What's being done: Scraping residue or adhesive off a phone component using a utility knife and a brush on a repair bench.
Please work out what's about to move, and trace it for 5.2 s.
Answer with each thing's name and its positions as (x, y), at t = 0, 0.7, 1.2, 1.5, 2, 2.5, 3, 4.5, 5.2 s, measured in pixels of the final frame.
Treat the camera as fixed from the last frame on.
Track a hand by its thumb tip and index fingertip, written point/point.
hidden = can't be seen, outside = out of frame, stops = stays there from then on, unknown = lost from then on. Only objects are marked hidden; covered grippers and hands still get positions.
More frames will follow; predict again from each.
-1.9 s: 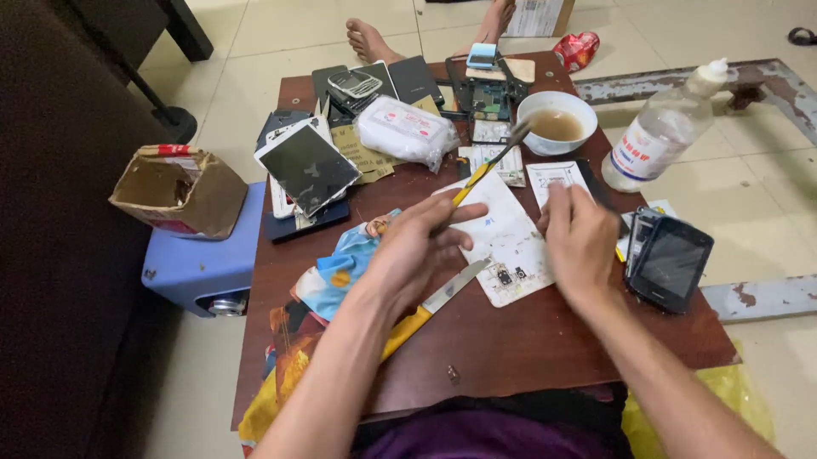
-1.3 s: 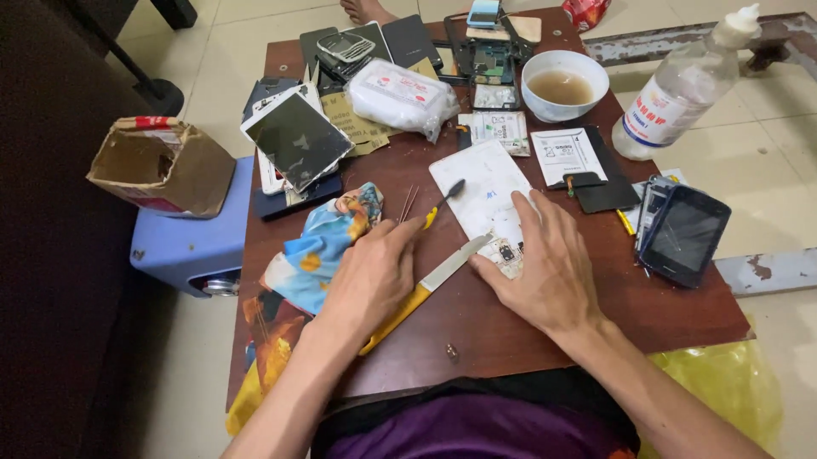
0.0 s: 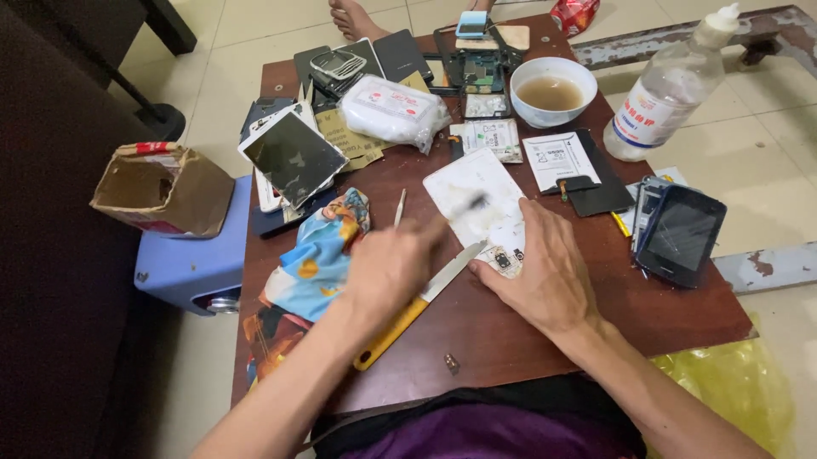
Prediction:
yellow and black toothbrush: (449, 219) (463, 221) (463, 202) (480, 214) (486, 217) (475, 206) (440, 202) (430, 246) (443, 246)
yellow-handled knife: (423, 301) (423, 301) (423, 301) (423, 301) (423, 301) (423, 301) (423, 301) (381, 289) (386, 285)
left hand: (419, 244)/(443, 231) (446, 245)/(457, 236) (443, 232)/(456, 207) (464, 241)/(472, 217) (466, 244)/(476, 222) (453, 226)/(471, 212) (421, 226)/(438, 215) (403, 257)/(425, 256) (416, 260)/(438, 261)
right hand: (477, 263)/(522, 199) (475, 266)/(534, 190) (475, 270)/(536, 190) (486, 267)/(534, 186) (478, 265)/(541, 185) (476, 268)/(538, 190) (474, 274)/(526, 194) (477, 265)/(514, 196) (474, 264)/(517, 193)

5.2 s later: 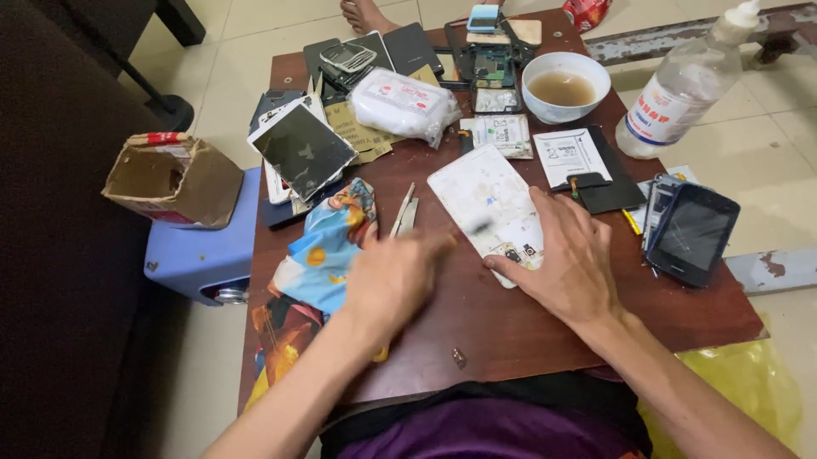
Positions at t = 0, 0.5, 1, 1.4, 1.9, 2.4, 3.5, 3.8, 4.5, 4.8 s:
yellow and black toothbrush: (454, 238) (448, 253) (473, 247) (471, 249) (469, 240) (443, 233) (498, 227) (508, 225) (478, 203) (494, 210)
white phone back cover: (486, 212) (486, 212) (485, 211) (488, 213) (488, 213) (488, 212) (480, 209) (485, 208) (469, 202) (470, 202)
left hand: (426, 252)/(448, 254) (423, 259)/(440, 265) (447, 255)/(466, 269) (450, 260)/(459, 269) (443, 253)/(461, 263) (416, 244)/(431, 249) (478, 251)/(492, 241) (489, 262)/(496, 240) (457, 222)/(464, 214) (462, 236)/(486, 211)
right hand: (485, 258)/(531, 186) (483, 260)/(531, 188) (481, 256)/(531, 189) (481, 256)/(533, 187) (484, 259)/(532, 186) (486, 260)/(533, 187) (486, 266)/(546, 180) (485, 264)/(551, 174) (495, 268)/(542, 196) (496, 266)/(537, 202)

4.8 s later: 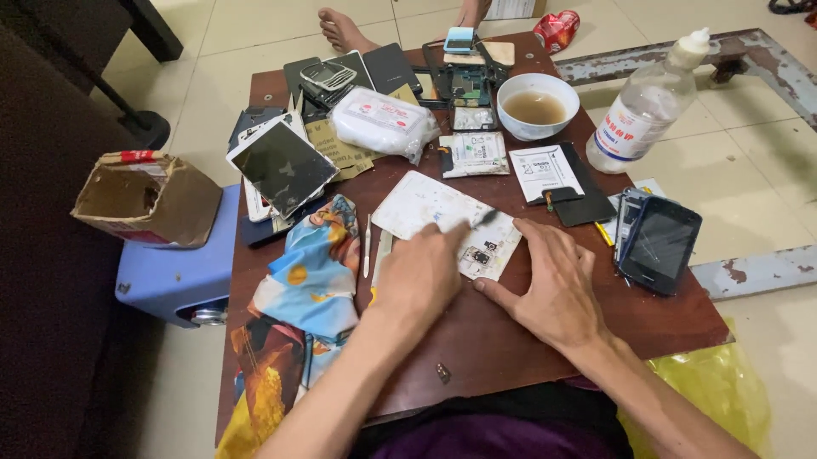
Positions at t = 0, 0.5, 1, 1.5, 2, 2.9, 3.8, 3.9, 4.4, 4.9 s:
yellow and black toothbrush: (472, 228) (490, 240) (482, 230) (469, 219) (471, 233) (460, 258) (445, 258) (425, 256) (442, 253) (443, 269)
left hand: (442, 254)/(465, 229) (469, 278)/(483, 250) (481, 277)/(475, 240) (455, 258)/(457, 227) (446, 259)/(457, 242) (423, 261)/(453, 261) (417, 263)/(439, 258) (401, 262)/(423, 257) (414, 264)/(437, 258) (420, 293)/(436, 293)
right hand: (475, 283)/(513, 220) (485, 281)/(515, 219) (492, 287)/(528, 209) (484, 283)/(527, 210) stops

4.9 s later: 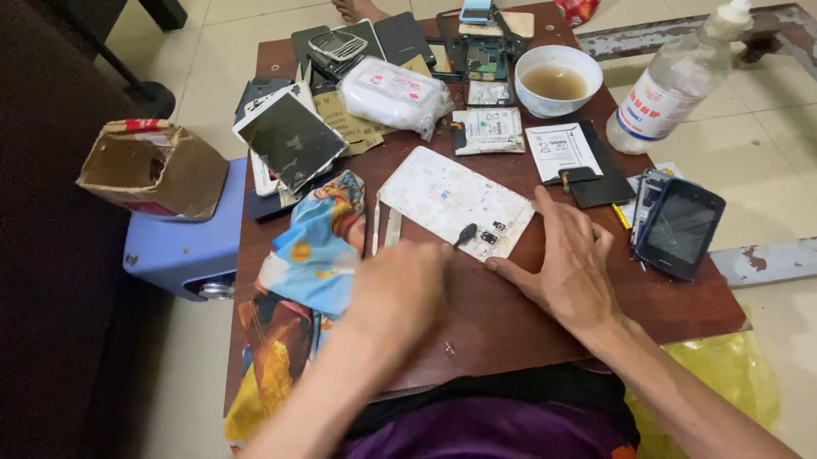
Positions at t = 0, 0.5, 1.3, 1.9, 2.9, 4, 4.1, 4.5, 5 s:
yellow and black toothbrush: (454, 246) (458, 254) (460, 250) (428, 232) (423, 235) (386, 215) (417, 233) (430, 231) (448, 221)
left hand: (430, 269)/(446, 270) (431, 295)/(449, 262) (440, 293)/(446, 263) (414, 267)/(416, 253) (409, 276)/(407, 251) (374, 248)/(375, 238) (400, 269)/(404, 261) (405, 265)/(417, 244) (435, 249)/(439, 239)

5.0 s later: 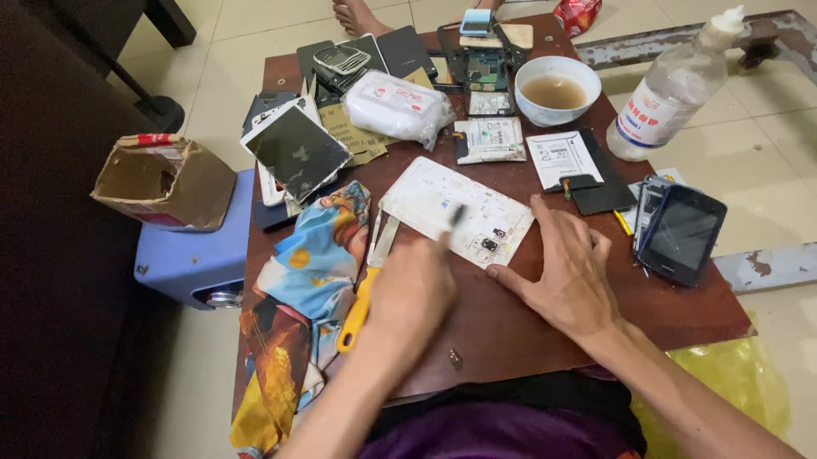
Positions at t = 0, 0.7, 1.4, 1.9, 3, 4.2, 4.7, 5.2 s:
yellow and black toothbrush: (449, 231) (454, 215) (453, 235) (450, 223) (451, 231) (473, 226) (428, 199) (409, 213)
white phone back cover: (457, 213) (457, 214) (452, 216) (450, 219) (449, 218) (448, 219) (450, 221) (443, 227)
left hand: (437, 258)/(441, 248) (434, 233)/(438, 226) (435, 259)/(448, 251) (439, 254)/(448, 238) (428, 259)/(443, 242) (454, 264)/(469, 236) (412, 233)/(422, 202) (406, 234)/(400, 205)
right hand: (489, 274)/(536, 198) (487, 276)/(536, 199) (489, 272)/(533, 199) (488, 275)/(528, 201) (487, 274)/(528, 201) (490, 277)/(527, 198) (486, 280)/(528, 203) (474, 246)/(487, 185)

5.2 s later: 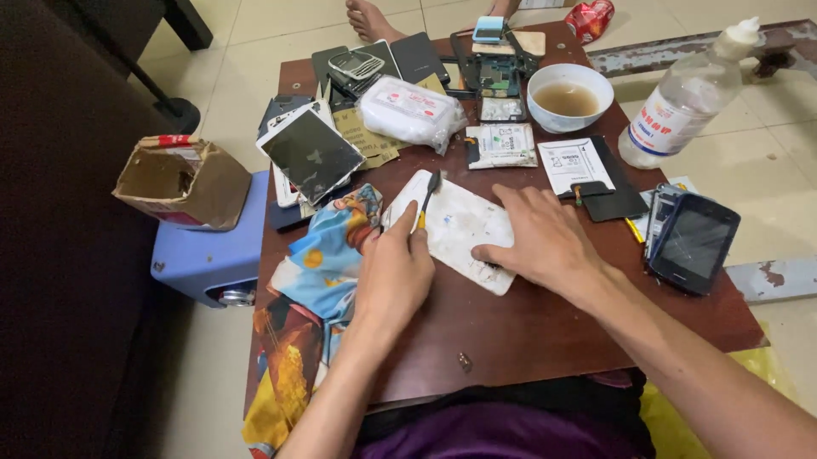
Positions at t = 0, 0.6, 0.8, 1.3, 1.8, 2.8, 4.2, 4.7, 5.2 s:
yellow and black toothbrush: (423, 214) (435, 232) (432, 243) (450, 258) (455, 258) (445, 248) (435, 251) (435, 248) (442, 243)
white phone back cover: (454, 229) (494, 203) (492, 206) (495, 204) (497, 203) (491, 206) (485, 205) (485, 210) (491, 204)
left hand: (419, 235)/(413, 206) (425, 251)/(432, 227) (415, 273)/(432, 249) (427, 303)/(434, 256) (436, 303)/(441, 257) (431, 289)/(435, 258) (421, 292)/(426, 258) (421, 289)/(429, 257) (431, 282)/(435, 254)
right hand: (485, 249)/(499, 188) (500, 223)/(511, 213) (498, 232)/(508, 224) (505, 236)/(509, 230) (505, 236)/(508, 227) (502, 232)/(512, 225) (499, 232)/(511, 226) (497, 235)/(510, 230) (502, 230)/(514, 223)

